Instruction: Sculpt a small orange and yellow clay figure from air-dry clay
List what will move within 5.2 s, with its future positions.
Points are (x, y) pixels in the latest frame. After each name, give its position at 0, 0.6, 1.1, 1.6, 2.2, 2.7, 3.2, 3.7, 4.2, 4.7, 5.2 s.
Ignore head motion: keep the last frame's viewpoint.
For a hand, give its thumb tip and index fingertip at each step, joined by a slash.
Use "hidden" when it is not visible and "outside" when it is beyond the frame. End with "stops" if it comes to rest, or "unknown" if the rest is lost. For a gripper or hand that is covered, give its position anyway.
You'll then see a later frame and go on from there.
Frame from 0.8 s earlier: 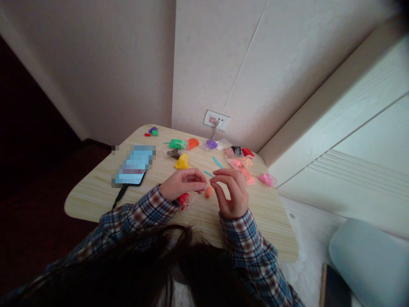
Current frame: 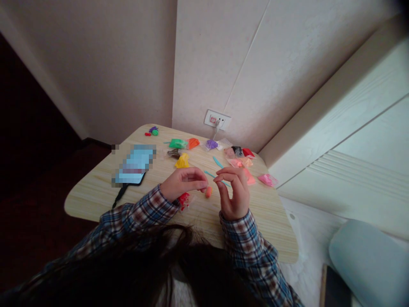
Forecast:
orange and yellow clay figure: (208, 193) (208, 193) (208, 193) (208, 193) (208, 193) (208, 193) (208, 193) (208, 193) (208, 193) (209, 190) (207, 174)
left hand: (211, 186)/(206, 185) (213, 188)/(209, 188) (211, 190)/(205, 191) (210, 190)/(204, 192) (208, 190)/(205, 192) (207, 182)/(204, 183) (209, 183)/(205, 183) (208, 182)/(204, 179) (207, 182)/(202, 180) (202, 176)/(201, 172) (204, 177)/(198, 158)
right hand: (220, 182)/(215, 182) (213, 186)/(210, 184) (211, 187)/(209, 187) (210, 187)/(209, 186) (210, 187)/(210, 189) (230, 177)/(226, 178) (232, 171)/(228, 172) (230, 172)/(225, 172) (219, 179)/(217, 182) (207, 198)/(210, 199) (206, 201)/(206, 201)

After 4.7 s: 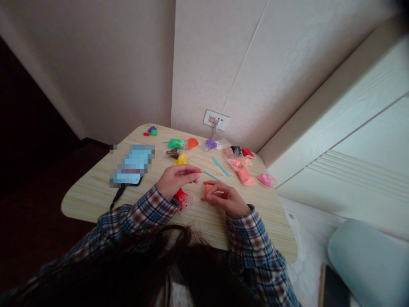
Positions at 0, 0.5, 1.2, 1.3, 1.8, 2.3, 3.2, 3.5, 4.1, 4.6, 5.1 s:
orange and yellow clay figure: (208, 190) (206, 173) (205, 176) (203, 175) (207, 177) (208, 180) (209, 179) (210, 179) stops
left hand: (201, 176)/(200, 172) (203, 177)/(197, 158) (201, 176)/(202, 163) (199, 174)/(201, 161) (202, 175)/(205, 165) (202, 177)/(206, 167) (205, 179)/(205, 168) (207, 181)/(206, 169) (210, 184)/(205, 170) (210, 186)/(207, 172) (210, 187)/(207, 175)
right hand: (206, 198)/(209, 199) (204, 201)/(204, 201) (225, 186)/(219, 193) (223, 184)/(220, 186) (217, 182)/(213, 180) (215, 182)/(212, 182) (217, 185)/(213, 181) (218, 184)/(216, 182) stops

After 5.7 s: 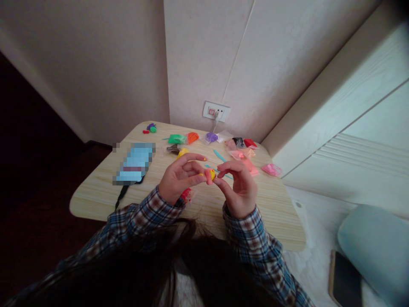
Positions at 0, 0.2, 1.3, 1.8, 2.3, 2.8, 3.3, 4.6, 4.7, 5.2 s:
orange and yellow clay figure: (210, 176) (210, 177) (210, 181) (211, 184) (216, 194) (214, 190) (211, 192) stops
left hand: (206, 178)/(205, 160) (206, 180)/(205, 160) (205, 182)/(209, 162) (207, 184)/(210, 165) (213, 195)/(216, 175) (212, 190)/(215, 177) (211, 184)/(209, 184) (210, 181)/(206, 182) stops
right hand: (214, 179)/(219, 170) (214, 180)/(215, 170) (217, 182)/(215, 175) (226, 176)/(222, 173) (221, 176)/(218, 173) (218, 176)/(215, 176) (212, 179)/(211, 179) (213, 177)/(211, 179) stops

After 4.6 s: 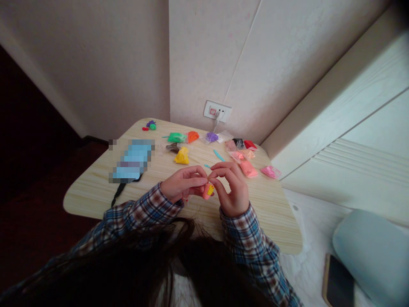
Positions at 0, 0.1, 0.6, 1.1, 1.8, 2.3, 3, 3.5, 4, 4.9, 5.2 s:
orange and yellow clay figure: (208, 190) (208, 191) (208, 191) (209, 191) (208, 190) (209, 191) (208, 191) (207, 190) (205, 187) (203, 181) (203, 181)
left hand: (210, 182)/(205, 182) (210, 181)/(205, 183) (210, 181)/(208, 183) (209, 182)/(206, 183) (209, 182)/(207, 183) (209, 183)/(208, 183) (209, 182)/(206, 183) (209, 181)/(205, 182) (207, 177)/(203, 178) (204, 172)/(201, 173) (204, 172)/(201, 173)
right hand: (213, 177)/(210, 179) (214, 177)/(211, 179) (216, 176)/(212, 178) (228, 171)/(225, 168) (213, 177)/(212, 178) (211, 178)/(209, 179) (213, 178)/(210, 179) (225, 172)/(219, 172) (226, 174)/(222, 177) (215, 180)/(217, 180) (216, 181)/(214, 186)

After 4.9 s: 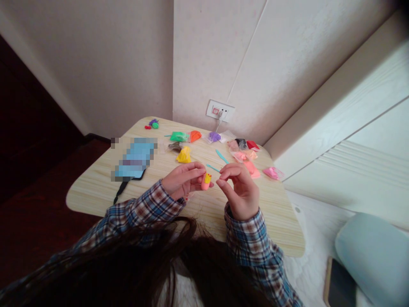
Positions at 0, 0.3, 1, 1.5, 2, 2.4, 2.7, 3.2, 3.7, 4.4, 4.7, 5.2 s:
orange and yellow clay figure: (206, 181) (206, 181) (206, 183) (206, 182) (206, 183) (207, 184) (207, 185) (207, 188) (208, 193) (208, 195) (206, 193) (206, 192)
left hand: (207, 171)/(204, 173) (207, 171)/(204, 173) (209, 173)/(205, 174) (209, 172)/(205, 174) (208, 173)/(205, 175) (209, 174)/(206, 175) (210, 175)/(206, 176) (212, 179)/(207, 179) (215, 182)/(208, 183) (216, 186)/(209, 186) (214, 183)/(208, 184) (215, 182)/(209, 183)
right hand: (218, 180)/(220, 180) (220, 181)/(217, 186) (212, 184)/(210, 184) (219, 184)/(219, 186) (213, 187)/(211, 185) (211, 188)/(213, 186) (210, 189)/(214, 187) (209, 192)/(217, 180) (208, 199)/(213, 169) (205, 202)/(209, 167) (213, 198)/(212, 166) (206, 196)/(209, 167)

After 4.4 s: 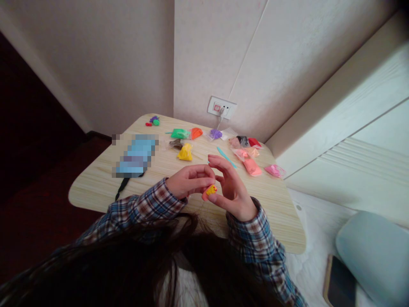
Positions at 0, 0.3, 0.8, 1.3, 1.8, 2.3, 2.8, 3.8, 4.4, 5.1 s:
orange and yellow clay figure: (210, 192) (208, 189) (207, 189) (208, 190) (208, 190) (208, 189) (208, 189) (207, 182) stops
left hand: (217, 182)/(210, 183) (216, 179)/(210, 181) (217, 179)/(211, 180) (216, 180)/(212, 181) (215, 180)/(210, 183) (215, 180)/(209, 183) (215, 180)/(208, 183) (212, 172)/(207, 177) (213, 172)/(207, 177) (216, 176)/(209, 177)
right hand: (207, 198)/(211, 164) (214, 195)/(214, 163) (207, 192)/(210, 163) (216, 179)/(215, 175) (214, 180)/(214, 178) (215, 178)/(213, 179) (214, 178)/(214, 179) (214, 182)/(215, 181) (210, 185)/(211, 183) (209, 187)/(211, 173)

